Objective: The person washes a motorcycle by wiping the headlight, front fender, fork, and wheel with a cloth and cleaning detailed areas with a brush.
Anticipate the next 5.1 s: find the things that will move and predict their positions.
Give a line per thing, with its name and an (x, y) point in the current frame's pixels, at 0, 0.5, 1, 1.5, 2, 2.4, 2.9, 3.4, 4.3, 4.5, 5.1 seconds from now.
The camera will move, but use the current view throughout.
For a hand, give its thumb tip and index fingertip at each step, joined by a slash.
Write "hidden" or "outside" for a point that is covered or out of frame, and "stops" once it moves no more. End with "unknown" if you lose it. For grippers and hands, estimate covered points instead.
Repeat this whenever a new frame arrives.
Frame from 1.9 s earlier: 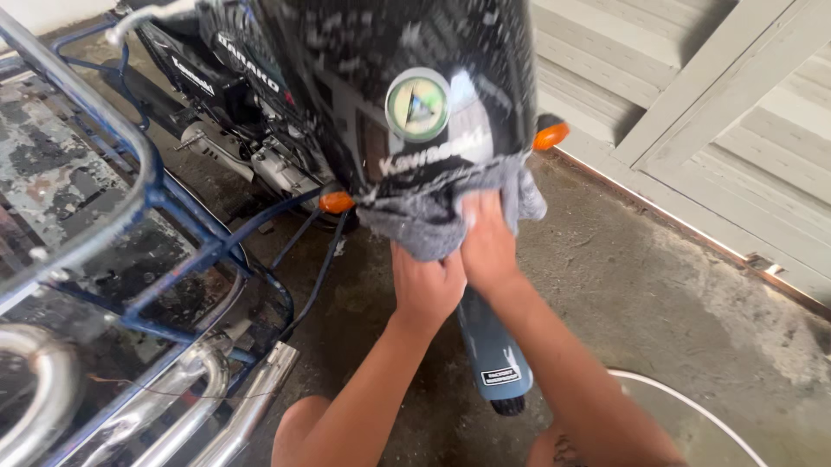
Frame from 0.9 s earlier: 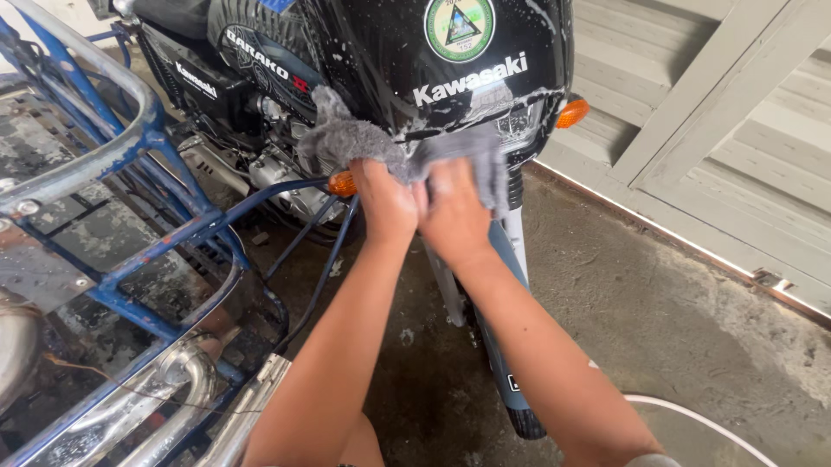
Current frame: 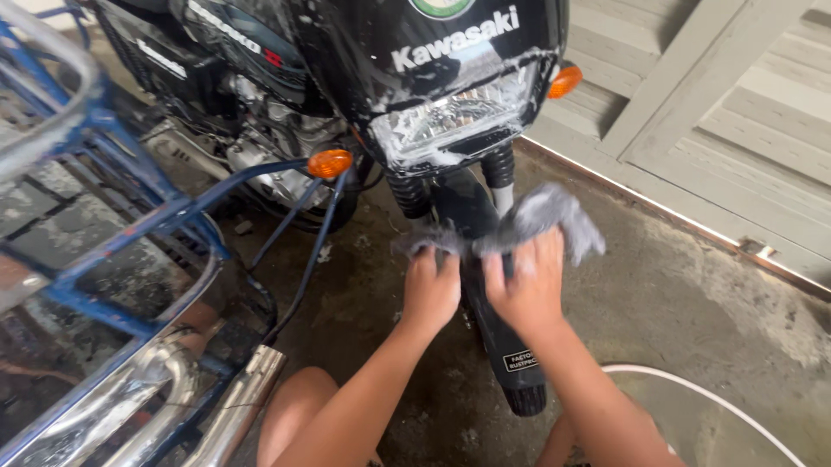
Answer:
gray cleaning cloth: (513, 227) (453, 205) (487, 280) (476, 238) (499, 278) (519, 266) (558, 264) (573, 231) (582, 218) (580, 218) (563, 212)
motorcycle front steering assembly (cowl, fork, wheel): (457, 175) (457, 175) (457, 175) (457, 175) (456, 173) (460, 169) (468, 155) (476, 147) stops
left hand: (451, 255)/(446, 244) (438, 234)/(438, 240) (462, 299)/(464, 282) (435, 250)/(430, 236) (371, 162)/(394, 157) (379, 162)/(400, 155) (395, 157)/(419, 153) (452, 163)/(445, 164) (464, 172)/(452, 172) (459, 191)/(451, 179) (532, 240)/(515, 207)
right hand: (491, 254)/(505, 229) (437, 222)/(449, 200) (474, 311)/(495, 281) (457, 274)/(478, 239) (463, 317)/(478, 285) (486, 309)/(502, 272) (543, 276)/(554, 239) (573, 244)/(589, 213) (579, 223)/(600, 192) (581, 223)/(602, 193) (570, 215)/(580, 192)

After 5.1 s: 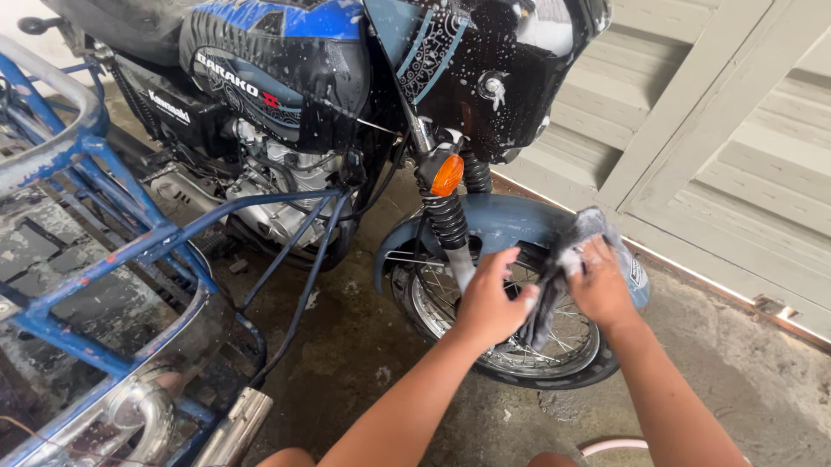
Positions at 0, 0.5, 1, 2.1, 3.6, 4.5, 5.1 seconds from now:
gray cleaning cloth: (565, 259) (487, 187) (447, 150) (424, 158) (406, 121) (399, 133) (428, 132)
left hand: (532, 284)/(514, 249) (427, 221)/(418, 213) (438, 140)/(453, 148) (461, 173)/(433, 144) (418, 116)/(390, 68) (398, 128)/(381, 94) (439, 129)/(416, 103)
right hand: (571, 263)/(581, 240) (487, 195)/(495, 169) (434, 176)/(437, 158) (448, 205)/(465, 176) (430, 188)/(432, 164) (429, 178)/(446, 167) (427, 167)/(433, 148)

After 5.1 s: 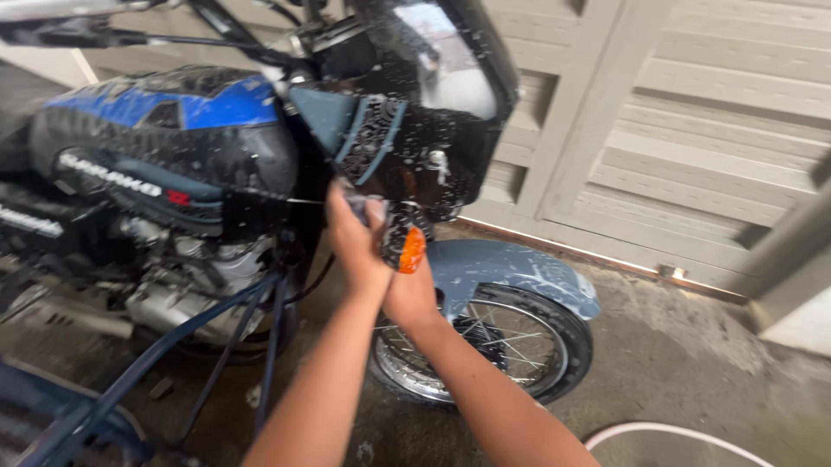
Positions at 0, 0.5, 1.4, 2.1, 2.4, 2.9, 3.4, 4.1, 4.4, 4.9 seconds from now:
gray cleaning cloth: (364, 208) (365, 246) (375, 268) (372, 269) (391, 281) (398, 271) (399, 284) (429, 304) (404, 293) (418, 304)
left hand: (375, 202)/(343, 180) (359, 254)/(356, 248) (373, 261)/(381, 254) (376, 269)/(381, 258) (382, 291)/(394, 292) (381, 266)/(374, 247) (389, 307)/(390, 294) (390, 329)/(370, 317) (399, 304)/(392, 287) (387, 304)/(405, 312)
right hand: (374, 244)/(372, 221) (388, 271)/(381, 256) (390, 261)/(390, 243) (383, 247)/(385, 243) (401, 264)/(398, 250) (406, 251)/(397, 254) (393, 283)/(385, 291) (444, 295)/(469, 275) (395, 304)/(405, 276) (406, 318)/(415, 294)

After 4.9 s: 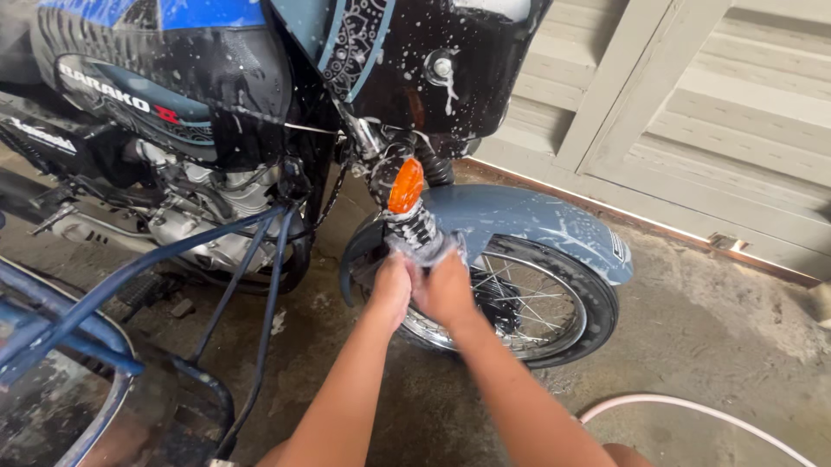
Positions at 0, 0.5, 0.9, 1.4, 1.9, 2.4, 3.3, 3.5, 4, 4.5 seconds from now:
gray cleaning cloth: (428, 250) (429, 254) (434, 248) (436, 247) (432, 275) (431, 271) (437, 267) (448, 300) (448, 295) (441, 290)
left hand: (399, 248)/(417, 258) (400, 249)/(404, 239) (410, 247)/(412, 242) (428, 236)/(381, 220) (430, 279)/(412, 247) (415, 281)/(390, 262) (425, 278)/(446, 276) (432, 294)/(453, 295) (429, 292)/(442, 296) (419, 287)/(433, 289)
right hand: (410, 263)/(423, 238) (438, 276)/(438, 263) (423, 265)/(427, 235) (415, 253)/(417, 229) (449, 298)/(442, 283) (443, 282)/(444, 259) (431, 288)/(435, 259) (441, 323)/(446, 296) (445, 307)/(456, 298) (437, 299)/(450, 280)

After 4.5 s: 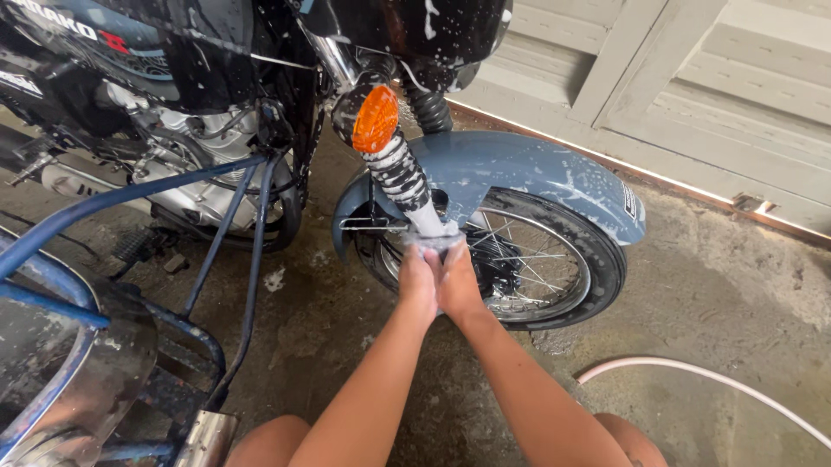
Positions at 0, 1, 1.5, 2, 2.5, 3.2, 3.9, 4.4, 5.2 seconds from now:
gray cleaning cloth: (435, 243) (439, 248) (409, 221) (171, 129) outside outside outside (400, 24) (393, 205)
left hand: (413, 240)/(428, 242) (412, 243)/(424, 246) (393, 254)/(399, 244) (109, 168)/(159, 142) outside outside outside outside (387, 187)/(370, 115)
right hand: (428, 252)/(443, 232) (447, 260)/(448, 258) (421, 214)/(429, 197) (253, 14)/(266, 28) outside outside unknown

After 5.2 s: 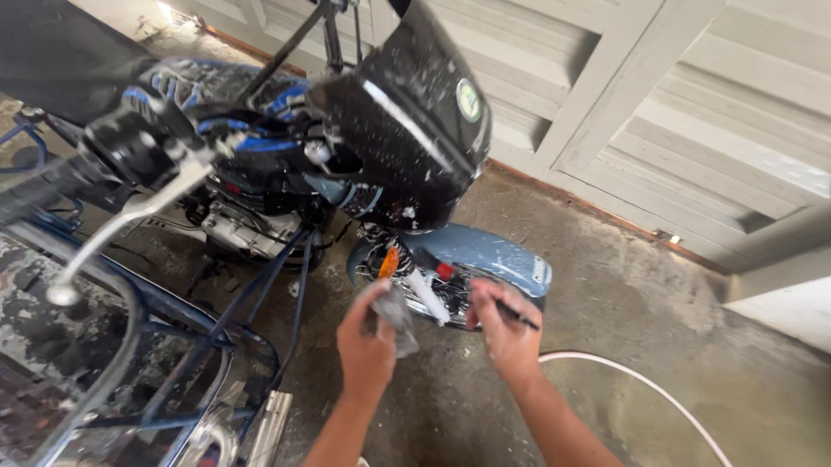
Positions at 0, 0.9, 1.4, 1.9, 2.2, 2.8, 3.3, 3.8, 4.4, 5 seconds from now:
gray cleaning cloth: (393, 318) (366, 259) (366, 262) (368, 271) (365, 266) (363, 267) (365, 267) (366, 265) (365, 268) (364, 271)
black and red detailing brush: (480, 293) (448, 264) (433, 273) (423, 281) (429, 269) (434, 263) (423, 258) (419, 267) (380, 308) (402, 310)
left hand: (392, 311)/(387, 287) (341, 238)/(364, 223) (341, 240)/(363, 225) (345, 244)/(369, 234) (339, 243)/(360, 227) (333, 242)/(360, 225) (337, 245)/(361, 228) (340, 242)/(362, 226) (333, 252)/(359, 238) (336, 251)/(360, 239)
right hand: (479, 293)/(473, 285) (444, 262)/(438, 257) (419, 274)/(420, 269) (406, 282)/(410, 274) (411, 267)/(415, 262) (415, 267)/(414, 261) (405, 260)/(412, 258) (402, 271)/(406, 263) (371, 300)/(371, 295) (390, 292)/(391, 289)

